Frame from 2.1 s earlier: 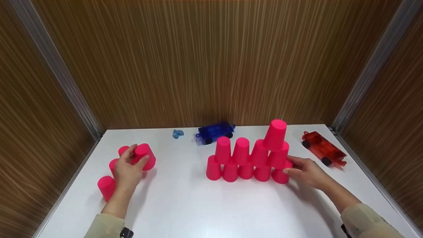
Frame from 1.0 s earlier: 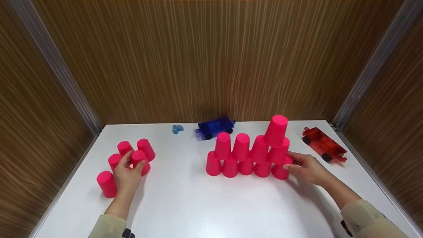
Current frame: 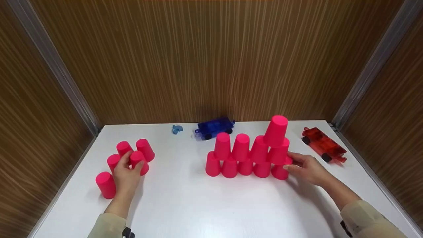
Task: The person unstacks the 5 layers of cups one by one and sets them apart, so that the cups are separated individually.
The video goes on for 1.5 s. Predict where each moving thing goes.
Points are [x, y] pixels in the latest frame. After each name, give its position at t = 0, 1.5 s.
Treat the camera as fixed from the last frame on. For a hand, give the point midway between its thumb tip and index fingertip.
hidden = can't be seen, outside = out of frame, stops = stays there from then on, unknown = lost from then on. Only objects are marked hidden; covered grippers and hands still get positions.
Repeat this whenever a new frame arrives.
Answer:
left hand: [139, 154] [199, 119]

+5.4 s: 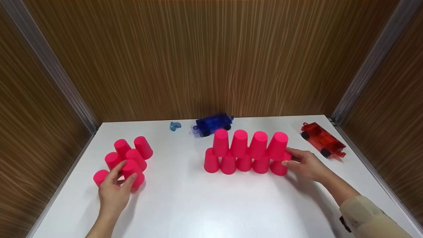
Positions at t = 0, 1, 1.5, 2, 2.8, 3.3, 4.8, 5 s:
left hand: [134, 164] [129, 169] [129, 170] [129, 170] [139, 150] [195, 134] [226, 134] [225, 131]

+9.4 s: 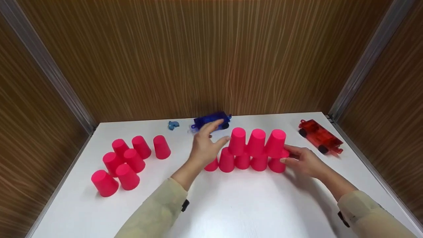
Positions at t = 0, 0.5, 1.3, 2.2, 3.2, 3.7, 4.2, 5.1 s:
pink plastic cup: [237, 141] [238, 141] [214, 136] [166, 153] [157, 160] stops
left hand: [230, 127] [243, 132] [219, 128] [168, 146] [160, 152] [159, 153] [158, 154] [203, 134]

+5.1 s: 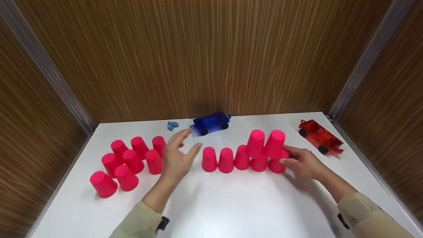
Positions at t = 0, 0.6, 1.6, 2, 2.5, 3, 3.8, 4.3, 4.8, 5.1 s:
pink plastic cup: [255, 143] [255, 143] [233, 141] [199, 152] [167, 165] [155, 175] [150, 177] [150, 177] stops
left hand: [201, 134] [261, 133] [238, 132] [202, 142] [169, 158] [158, 165] [156, 166] [155, 166] [155, 158] [184, 142]

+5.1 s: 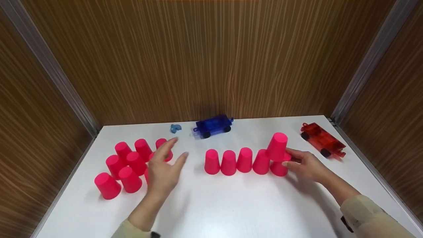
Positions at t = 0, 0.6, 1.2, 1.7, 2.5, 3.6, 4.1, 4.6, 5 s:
pink plastic cup: [277, 147] [277, 147] [279, 146] [271, 143] [211, 127] [191, 142] [189, 146] stops
left hand: [187, 144] [272, 131] [287, 136] [279, 133] [214, 118] [194, 133] [192, 136] [190, 137] [193, 130]

